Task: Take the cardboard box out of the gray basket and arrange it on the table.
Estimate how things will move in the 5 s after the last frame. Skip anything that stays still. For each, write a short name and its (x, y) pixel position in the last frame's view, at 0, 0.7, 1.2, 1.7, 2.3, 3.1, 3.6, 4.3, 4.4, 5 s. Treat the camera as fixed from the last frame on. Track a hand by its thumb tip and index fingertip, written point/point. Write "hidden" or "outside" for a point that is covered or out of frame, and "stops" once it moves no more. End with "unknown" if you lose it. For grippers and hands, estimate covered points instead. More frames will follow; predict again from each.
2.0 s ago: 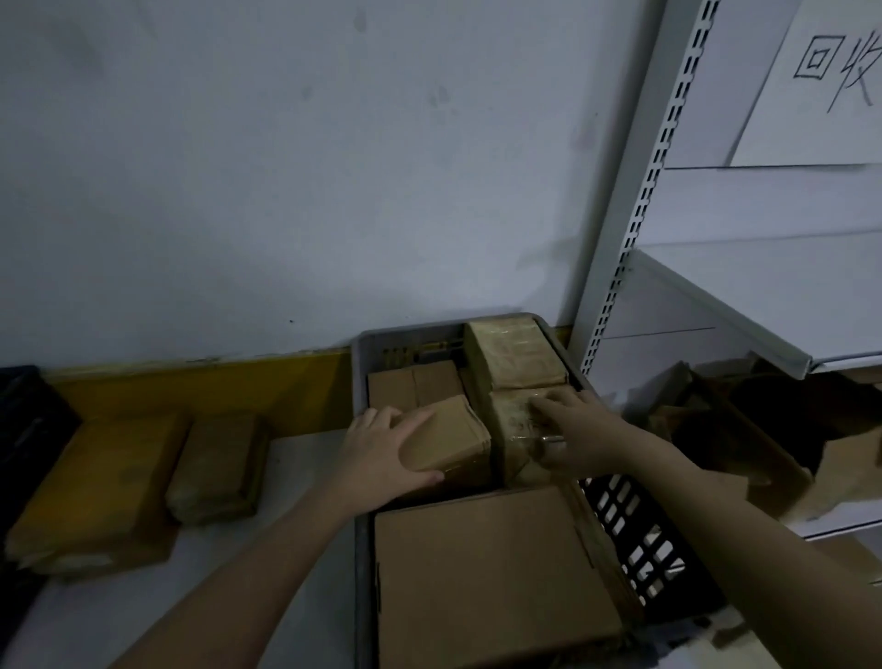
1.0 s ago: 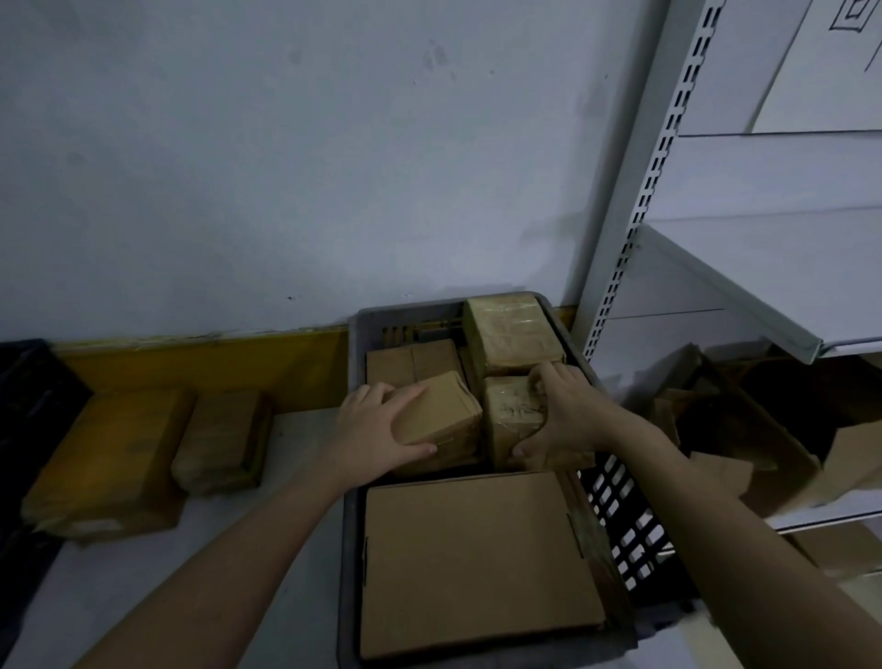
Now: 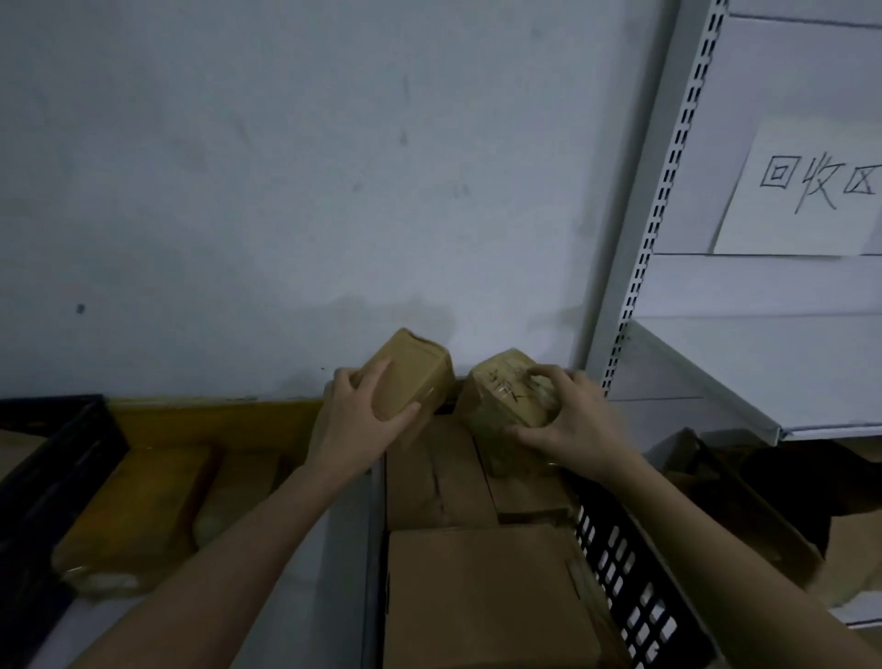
small plain cardboard box: (407, 379) (200, 456) (259, 571) (298, 552) (287, 524) (293, 489) (295, 482) (297, 487) stops
small taped box with handwriting: (509, 403) (288, 421) (310, 515) (338, 527) (341, 526) (345, 484) (346, 476) (345, 487) stops
left hand: (417, 401)/(386, 353) (217, 461)/(176, 442) (274, 573)/(246, 554) (264, 630)/(290, 585) (262, 589)/(285, 541) (284, 558)/(300, 506) (300, 559)/(306, 503) (313, 448)/(316, 420) (333, 451)/(334, 421) (463, 552)/(462, 527)
right hand: (504, 431)/(526, 372) (262, 425)/(314, 390) (274, 528)/(326, 495) (301, 548)/(348, 512) (311, 543)/(341, 523) (323, 551)/(336, 503) (329, 543)/(336, 496) (333, 440)/(339, 443) (356, 441)/(360, 445) (567, 492)/(569, 468)

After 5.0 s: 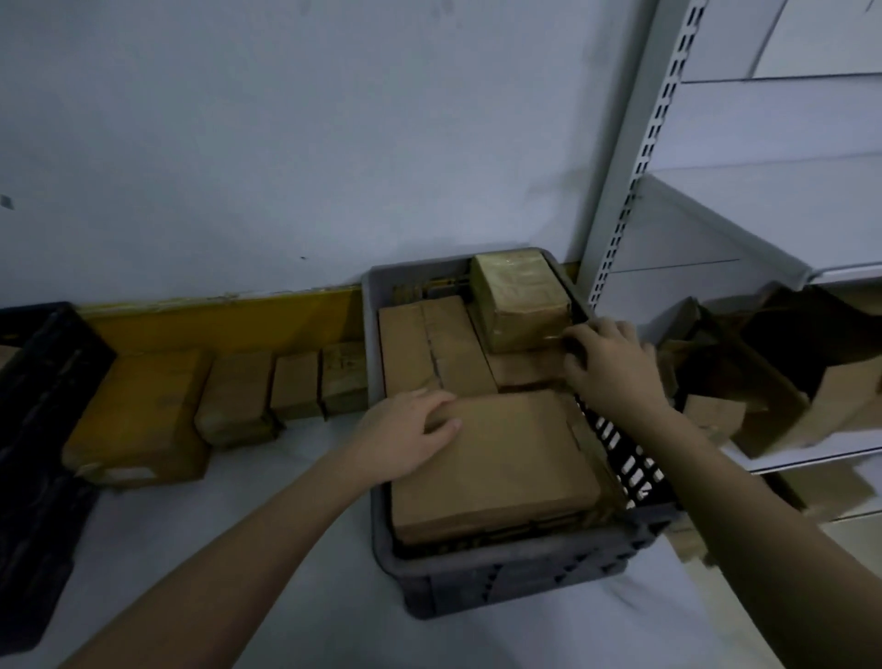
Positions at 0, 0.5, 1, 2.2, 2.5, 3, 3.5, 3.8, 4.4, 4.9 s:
flat brown cardboard box: (492, 462) (496, 470) (442, 343) (276, 332) (191, 401) outside outside outside outside outside
flat brown cardboard box: hidden hidden (486, 458) (449, 345) (337, 360) (207, 408) (219, 418) (207, 394) (185, 388) (131, 380)
left hand: (462, 418)/(460, 397) (471, 434)/(453, 415) (384, 323)/(376, 322) (219, 361)/(225, 357) (130, 424)/(131, 411) (2, 543)/(3, 530) (16, 524)/(9, 501) (32, 459)/(32, 442) (65, 414)/(48, 389) outside
right hand: (567, 356)/(568, 334) (621, 392)/(624, 345) (559, 365)/(549, 357) (520, 318)/(506, 316) (409, 327)/(398, 335) (245, 414)/(259, 404) (241, 450)/(260, 436) (233, 420)/(248, 409) (209, 406)/(219, 398) (140, 399)/(156, 395)

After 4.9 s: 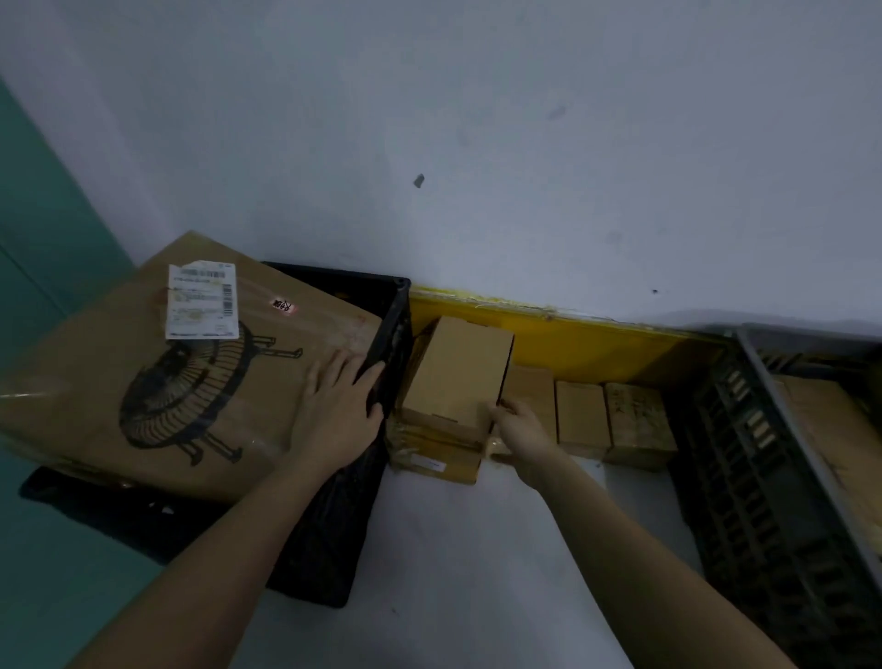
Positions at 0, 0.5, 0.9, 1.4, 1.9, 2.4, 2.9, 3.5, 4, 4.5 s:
flat brown cardboard box: (459, 375) (439, 372) (440, 366) (443, 365) (435, 367) stops
left hand: (378, 396)/(379, 354) (374, 396)/(379, 352) (374, 395)/(379, 352) (393, 398)/(382, 354) (700, 405)/(663, 359) outside/(881, 444) outside/(854, 464) (812, 487)/(785, 409) (815, 488)/(787, 410) (839, 442)/(768, 394)
right hand: (491, 406)/(491, 401) (462, 398)/(470, 390) (465, 393)/(481, 391) (488, 387)/(486, 405) (726, 408)/(717, 416) outside outside outside outside outside

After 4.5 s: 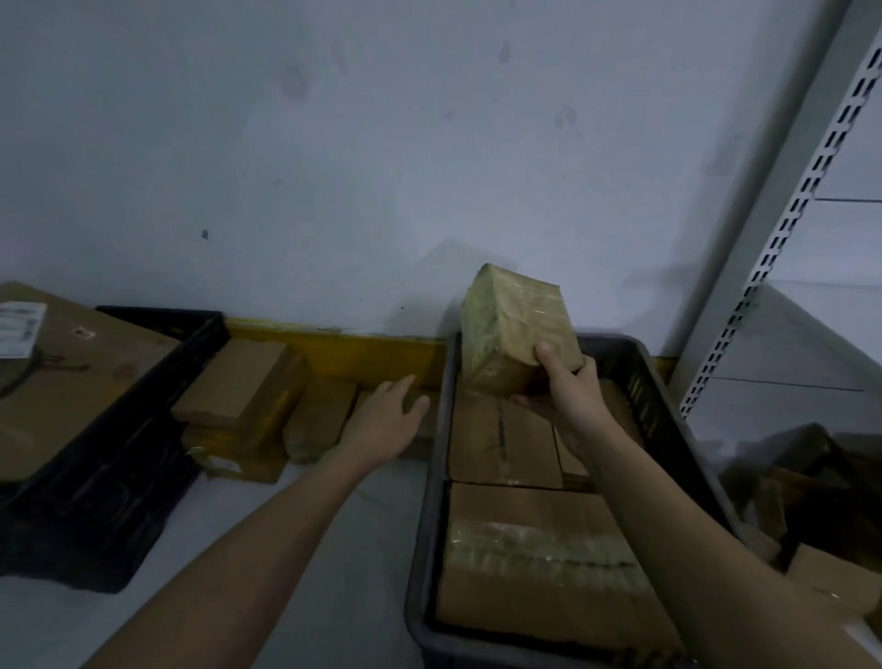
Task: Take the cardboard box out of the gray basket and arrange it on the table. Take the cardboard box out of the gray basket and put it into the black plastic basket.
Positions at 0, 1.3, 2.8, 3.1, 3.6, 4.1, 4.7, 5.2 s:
box wrapped in yellowish tape: (518, 328) (319, 377) (306, 399) stops
large box with wide shiny tape and red print: (551, 563) (551, 563) (551, 563) (551, 563) (551, 563) (560, 563) (568, 558) (631, 495)
left hand: (426, 393)/(409, 369) (156, 410)/(157, 370) (154, 405)/(147, 368) (244, 366)/(252, 350) (489, 487)/(505, 439) (558, 575)/(523, 480) (558, 546)/(527, 471) (555, 371)/(563, 359)
right hand: (537, 345)/(559, 347) (310, 378)/(357, 389) (303, 405)/(327, 412) (322, 383)/(347, 381) (525, 440)/(537, 442) (608, 528)/(656, 526) (628, 520)/(663, 519) (703, 387)/(724, 397)

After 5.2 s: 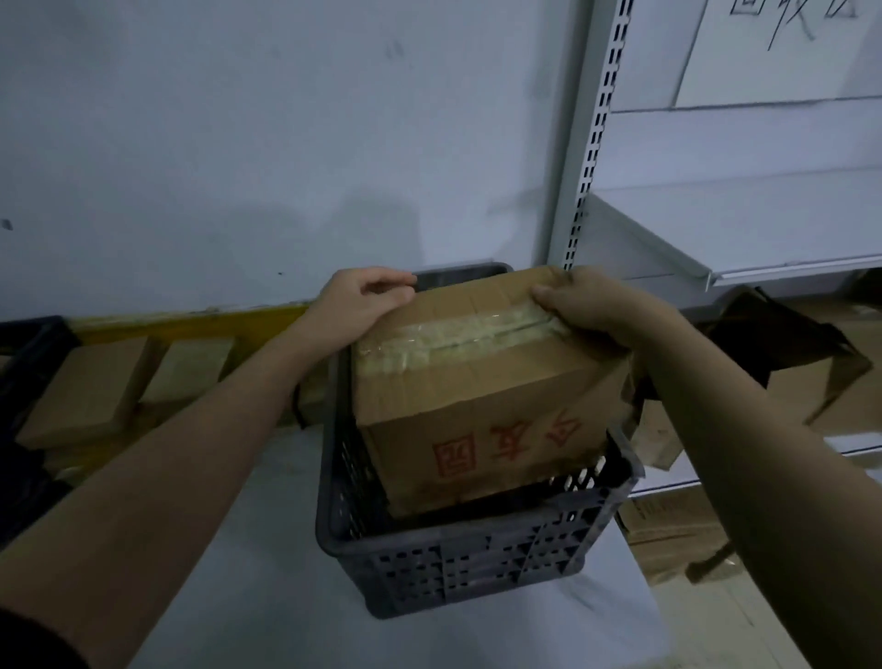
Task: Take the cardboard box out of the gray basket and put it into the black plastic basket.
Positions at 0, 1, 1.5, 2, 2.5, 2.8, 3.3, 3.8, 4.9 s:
large box with wide shiny tape and red print: (489, 379) (362, 183) (261, 201) (226, 320) (237, 347) (229, 332) (190, 259) (99, 273) (7, 652)
large brown box with clear-taped seam: (397, 370) (397, 370) (397, 370) (401, 389) (404, 388) (406, 376) (418, 267) (338, 220) (155, 603)
left hand: (413, 291)/(419, 280) (295, 200)/(287, 199) (264, 266)/(211, 239) (222, 381)/(187, 361) (230, 403)/(200, 383) (221, 390)/(185, 368) (178, 318)/(138, 304) (50, 343)/(9, 322) outside
right hand: (535, 281)/(557, 288) (393, 202)/(437, 175) (414, 298)/(426, 308) (418, 387)/(460, 402) (422, 384)/(440, 404) (426, 361)/(447, 382) (468, 249)/(492, 276) (402, 251)/(412, 274) (201, 604)/(242, 613)

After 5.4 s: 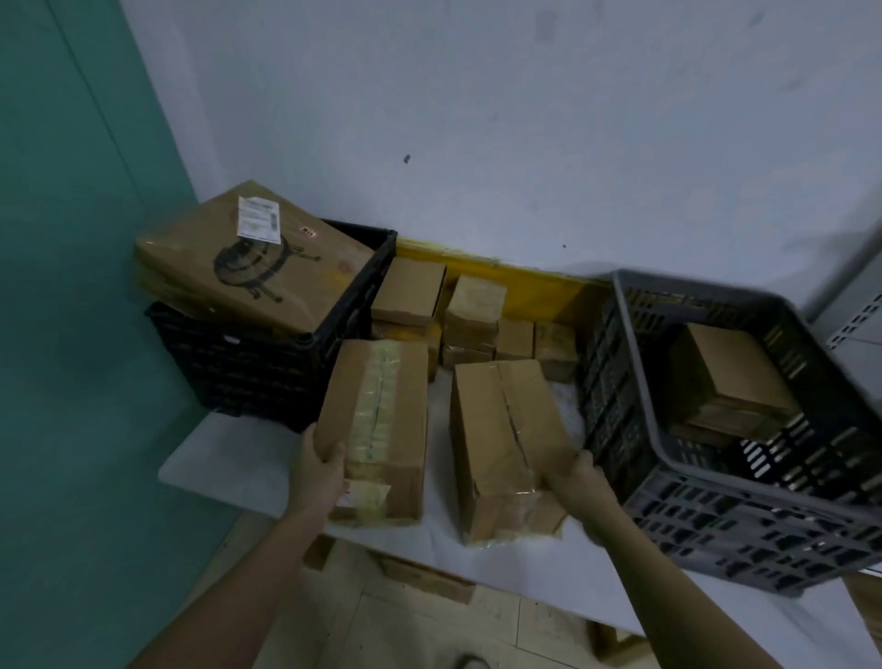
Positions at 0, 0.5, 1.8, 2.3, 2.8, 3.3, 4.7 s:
large box with wide shiny tape and red print: (375, 428) (371, 393) (363, 371) stops
large brown box with clear-taped seam: (509, 446) (474, 403) (462, 384) stops
medium brown box with taped corners: (729, 381) (729, 381) (729, 381) (729, 381) (722, 378) (694, 384) (661, 266)
small flat brown carton: (703, 433) (703, 433) (703, 433) hidden hidden hidden (694, 400)
left hand: (338, 439)/(320, 418) (402, 389)/(386, 367) (442, 362)/(432, 343) (672, 355)/(662, 329) (736, 391)/(707, 369) (733, 390)/(696, 386) (679, 268)/(640, 259)
right hand: (539, 473)/(578, 467) (489, 412)/(515, 387) (523, 363)/(536, 363) (715, 371)/(718, 379) (780, 402)/(792, 402) (761, 405)/(761, 412) (708, 392)/(717, 418)

